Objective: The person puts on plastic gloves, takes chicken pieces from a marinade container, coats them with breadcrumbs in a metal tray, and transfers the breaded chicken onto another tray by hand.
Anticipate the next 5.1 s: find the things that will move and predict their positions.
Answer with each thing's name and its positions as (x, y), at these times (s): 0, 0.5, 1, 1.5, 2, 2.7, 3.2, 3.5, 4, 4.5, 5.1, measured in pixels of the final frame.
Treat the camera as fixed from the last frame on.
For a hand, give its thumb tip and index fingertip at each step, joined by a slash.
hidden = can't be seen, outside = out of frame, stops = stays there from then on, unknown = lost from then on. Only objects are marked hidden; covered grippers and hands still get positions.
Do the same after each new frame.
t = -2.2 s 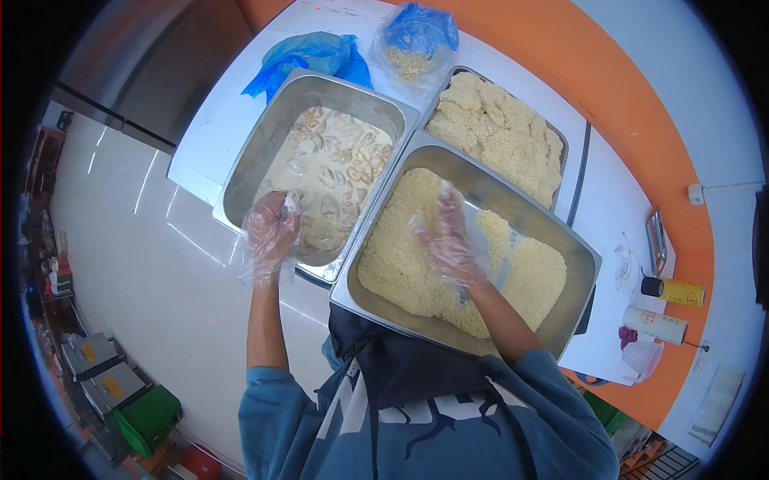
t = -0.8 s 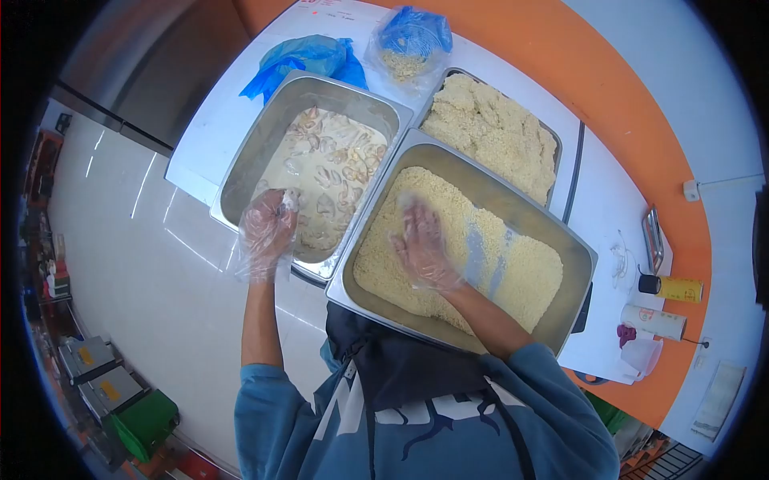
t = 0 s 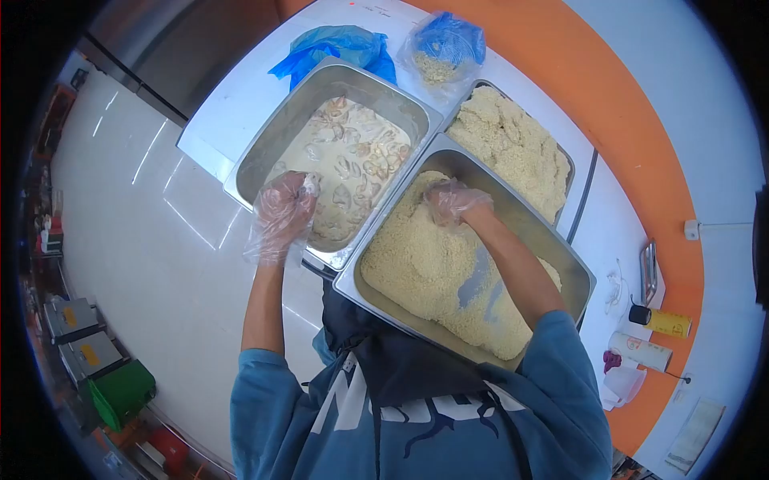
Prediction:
breaded chicken piece: (430, 216) (431, 231) (449, 248) (490, 223) (536, 125) (499, 140) hidden hidden hidden hidden hidden
chicken piece: hidden hidden hidden hidden hidden hidden hidden hidden (326, 164) (324, 132) (327, 172)
left hand: (315, 186)/(309, 181) (312, 190)/(309, 178) (307, 191)/(308, 177) (313, 187)/(308, 183) (315, 194)/(308, 184) (317, 201)/(303, 193) (287, 177)/(282, 163) (301, 205)/(302, 194) (313, 179)/(305, 173) (318, 127)/(314, 116) (315, 174)/(313, 171)
right hand: (439, 207)/(432, 203) (437, 237)/(439, 222) (468, 262)/(467, 242) (508, 236)/(509, 210) (547, 136)/(541, 114) (510, 133)/(511, 129) (540, 187)/(564, 163) (513, 278)/(531, 260) (501, 293)/(513, 279) (498, 291)/(506, 280) (498, 291)/(506, 279)

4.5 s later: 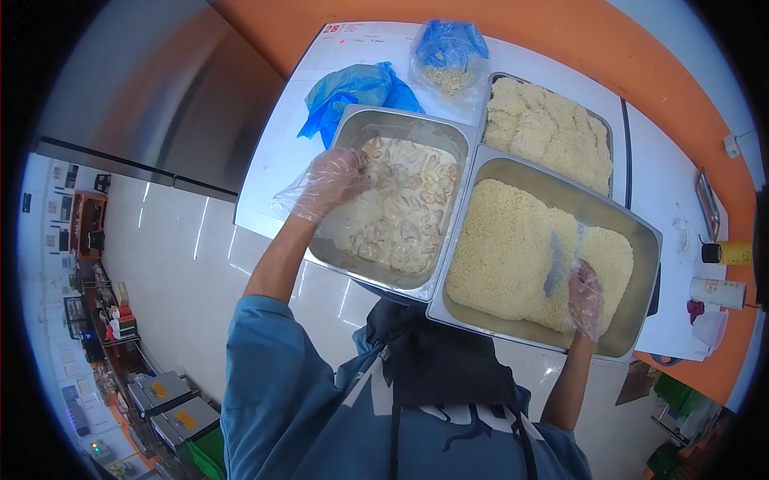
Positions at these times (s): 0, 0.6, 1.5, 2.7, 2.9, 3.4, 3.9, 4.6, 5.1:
chicken piece: (374, 182) (388, 211) (386, 190) (383, 182) (387, 179) (401, 204) (397, 211) (404, 187) (411, 190)
left hand: (367, 179)/(359, 170) (377, 217)/(374, 214) (373, 193)/(370, 190) (368, 187)/(361, 175) (378, 182)/(369, 171) (400, 229)/(396, 215) (384, 234)/(382, 217) (392, 199)/(385, 176) (402, 195)/(391, 179)

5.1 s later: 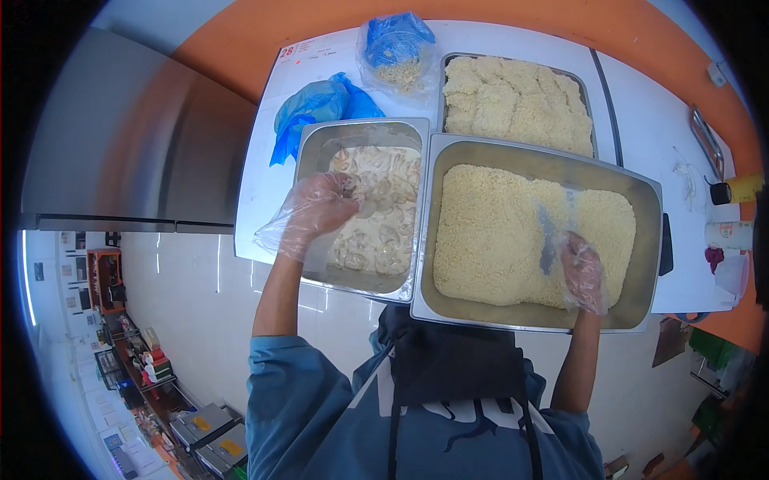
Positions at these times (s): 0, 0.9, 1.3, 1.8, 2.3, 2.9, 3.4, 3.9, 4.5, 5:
chicken piece: (368, 197) (356, 197) (358, 203) (359, 202) (493, 208) (500, 237) (500, 237) (500, 237) hidden hidden
left hand: (357, 204)/(347, 190) (344, 206)/(334, 194) (346, 208)/(338, 197) (345, 210)/(337, 194) (493, 206)/(473, 191) (461, 239)/(454, 221) (364, 242)/(357, 231) (367, 247)/(361, 240) stops
right hand: (565, 251)/(566, 237) (564, 251)/(564, 237) (564, 250)/(565, 236) (564, 251)/(565, 237) (578, 239)/(576, 227) (537, 194)/(533, 176) (571, 262)/(570, 241) (552, 265)/(550, 241) (521, 197)/(519, 182) (450, 196)/(453, 190)

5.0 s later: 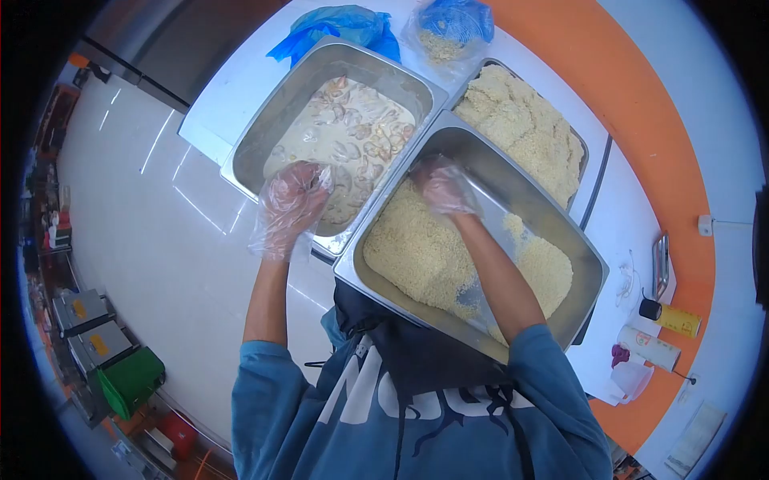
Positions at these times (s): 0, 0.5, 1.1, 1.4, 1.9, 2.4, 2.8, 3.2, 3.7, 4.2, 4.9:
right hand: (421, 175)/(425, 171) (387, 223)/(372, 228) (422, 223)/(438, 190) (423, 216)/(439, 184) (468, 288)/(466, 277) (414, 246)/(427, 211) (418, 231)/(439, 198) (422, 227)/(442, 196) (443, 226)/(449, 203) (452, 230)/(446, 201) (453, 287)/(461, 256)

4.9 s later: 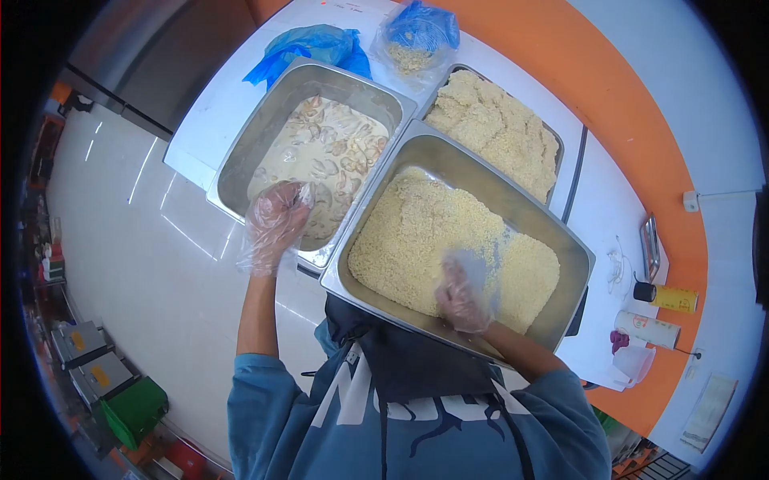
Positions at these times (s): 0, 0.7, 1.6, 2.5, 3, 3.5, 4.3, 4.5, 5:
right hand: (439, 290)/(445, 259) (392, 240)/(374, 241) (400, 222)/(416, 187) (406, 222)/(411, 199) (393, 249)/(402, 209) (404, 211)/(427, 177) (393, 214)/(406, 185) (392, 215)/(404, 185) (402, 215)/(413, 186)

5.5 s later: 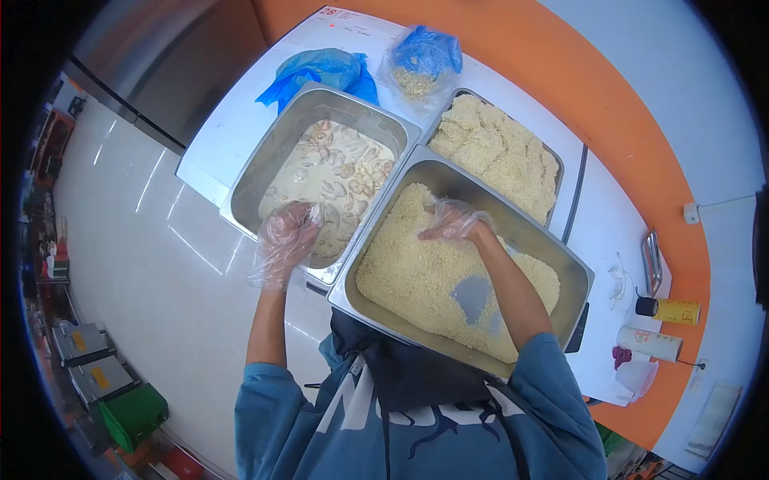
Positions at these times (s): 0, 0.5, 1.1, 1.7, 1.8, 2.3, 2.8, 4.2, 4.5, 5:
chicken piece: hidden (421, 239) (421, 242) (436, 252) (442, 247) (481, 117) (457, 122) hidden hidden hidden
left hand: (314, 224)/(311, 209) (316, 223)/(312, 211) (316, 223)/(311, 211) (315, 223)/(312, 211) (314, 224)/(311, 212) (314, 227)/(310, 212) (315, 232)/(308, 213) (322, 194)/(322, 177) (330, 191)/(326, 188) (312, 184)/(302, 176)
right hand: (422, 238)/(429, 207) (428, 253)/(424, 228) (424, 250)/(427, 234) (461, 239)/(446, 246) (457, 256)/(454, 238) (501, 135)/(499, 109) (462, 133)/(462, 120) (510, 304)/(517, 261) (494, 294)/(506, 258) (491, 288)/(501, 262)

